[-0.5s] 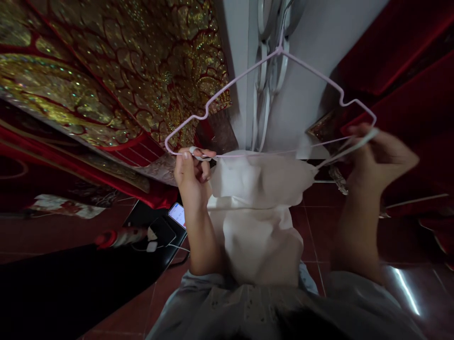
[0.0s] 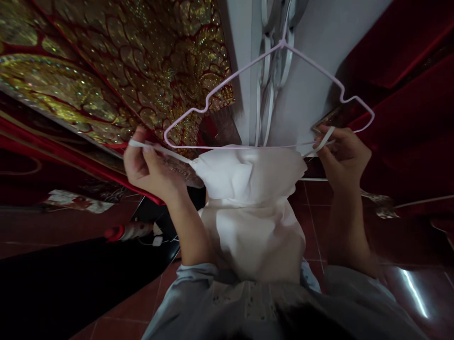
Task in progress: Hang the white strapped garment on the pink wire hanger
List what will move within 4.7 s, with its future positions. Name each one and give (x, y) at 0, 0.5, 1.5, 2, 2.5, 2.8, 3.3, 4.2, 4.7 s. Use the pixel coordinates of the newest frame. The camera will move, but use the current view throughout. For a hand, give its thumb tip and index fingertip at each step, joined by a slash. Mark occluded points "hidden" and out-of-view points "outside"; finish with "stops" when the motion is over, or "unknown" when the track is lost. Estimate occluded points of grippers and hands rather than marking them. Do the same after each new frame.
left hand: (143, 144)/(141, 135) (188, 105)/(166, 96) (182, 122)/(179, 135) (183, 124)/(181, 135) (179, 125)/(178, 135) (182, 121)/(181, 134) (186, 124)/(182, 136) (222, 157)/(226, 159) (183, 135)/(192, 135)
right hand: (310, 146)/(318, 131) (303, 148)/(317, 128) (312, 129)/(338, 106) (354, 114)/(365, 119) (368, 92)/(373, 106) (346, 95)/(363, 82) (406, 21)/(418, 10) (268, 153)/(258, 147) (271, 158)/(260, 148)

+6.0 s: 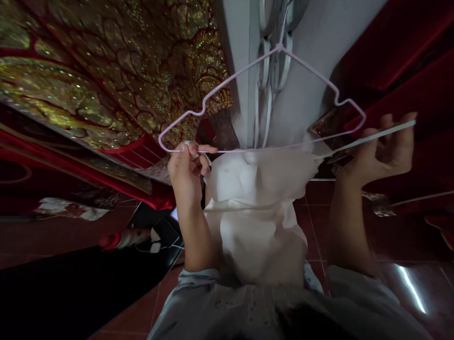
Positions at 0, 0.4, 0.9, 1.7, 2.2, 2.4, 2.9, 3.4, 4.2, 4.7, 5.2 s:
left hand: (180, 133)/(192, 157) (191, 144)/(195, 149) (213, 152)/(191, 125) (193, 138)/(193, 146) (196, 141)/(198, 150) (194, 140)/(199, 150) (182, 147)/(200, 141) (198, 143)/(203, 142) (195, 146)/(205, 151) (201, 152)/(202, 146) (172, 150)/(154, 137)
right hand: (369, 134)/(394, 119) (290, 155)/(297, 136) (295, 153)/(307, 134) (347, 140)/(374, 123) (341, 116)/(373, 82) (288, 160)/(289, 140) (271, 164)/(270, 149) (268, 168)/(264, 150) (353, 132)/(398, 95) (289, 161)/(293, 146) (288, 159)/(291, 146)

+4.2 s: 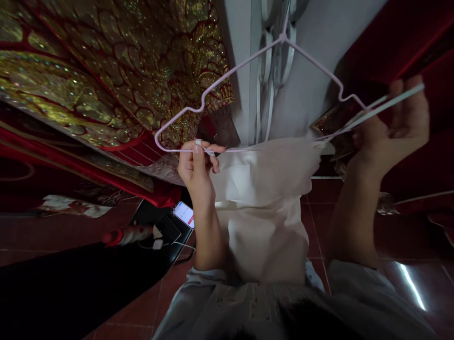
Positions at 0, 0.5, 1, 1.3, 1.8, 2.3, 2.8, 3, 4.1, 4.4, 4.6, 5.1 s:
white strapped garment: (262, 208) (263, 210) (255, 213) (255, 215) (260, 215) (263, 211) (265, 213) (265, 213) (261, 211) (257, 211) (260, 211) (265, 213)
left hand: (196, 143)/(206, 149) (202, 149)/(203, 143) (173, 148)/(154, 134) (178, 161)/(151, 139) (198, 121)/(178, 110) (196, 141)/(202, 152) (197, 143)/(204, 154) (195, 142)/(202, 153) (182, 140)/(189, 144) (179, 141)/(183, 138) (198, 140)/(210, 152) (201, 140)/(210, 155)
right hand: (360, 129)/(409, 90) (292, 159)/(296, 144) (291, 157)/(294, 143) (283, 160)/(289, 143) (285, 162)/(293, 144) (337, 146)/(359, 132) (363, 115)/(379, 103) (347, 115)/(361, 107) (277, 160)/(274, 150) (275, 161)/(272, 148) (273, 168)/(270, 149) (312, 149)/(309, 155)

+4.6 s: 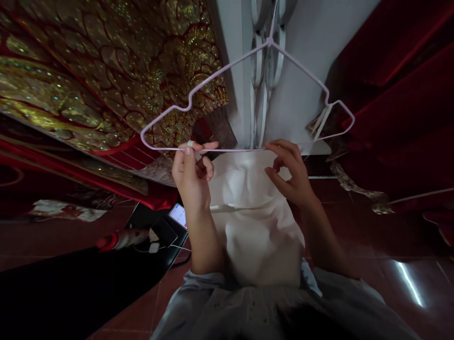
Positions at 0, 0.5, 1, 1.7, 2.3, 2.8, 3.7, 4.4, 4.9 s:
left hand: (188, 143)/(203, 155) (193, 143)/(203, 157) (194, 145)/(202, 157) (189, 158)/(186, 151) (222, 135)/(201, 119) (201, 151)/(206, 152) (202, 150)/(211, 155) (210, 155)/(213, 160) (137, 142)/(137, 134)
right hand: (267, 169)/(263, 151) (304, 150)/(302, 155) (346, 116)/(386, 83) (278, 163)/(285, 136) (275, 167)/(283, 141) (272, 167)/(279, 144) (305, 128)/(320, 103) (259, 170)/(259, 151) (267, 169)/(266, 151)

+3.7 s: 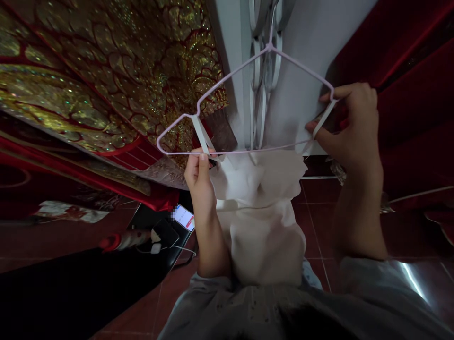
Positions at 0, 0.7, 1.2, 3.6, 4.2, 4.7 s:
left hand: (203, 150)/(212, 156) (211, 155)/(214, 160) (141, 143)/(141, 135) (194, 149)/(203, 145) (163, 162)/(156, 158) (208, 134)/(206, 132)
right hand: (303, 128)/(318, 104) (259, 170)/(259, 151) (266, 169)/(265, 151) unknown

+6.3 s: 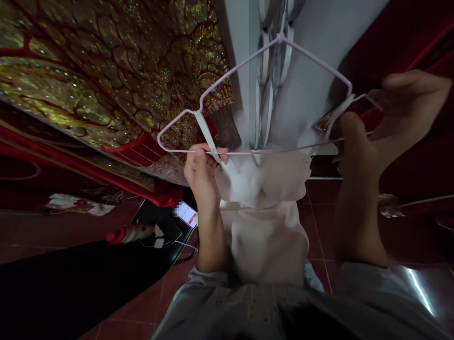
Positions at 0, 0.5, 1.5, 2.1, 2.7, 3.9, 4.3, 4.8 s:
white strapped garment: (262, 212) (264, 213) (261, 212) (265, 212) (267, 211) (253, 212) (258, 211) (259, 212)
left hand: (201, 142)/(210, 153) (202, 148)/(214, 156) (194, 149)/(212, 156) (197, 149)/(216, 160) (204, 151)/(219, 162) (209, 132)/(197, 127) (170, 133)/(188, 143) (169, 134)/(190, 153)
right hand: (343, 117)/(370, 81) (266, 176)/(267, 152) (308, 163)/(317, 151) (309, 162)/(317, 166) (373, 116)/(425, 63) (281, 163)/(290, 141) (271, 169)/(281, 148) (339, 113)/(354, 111)

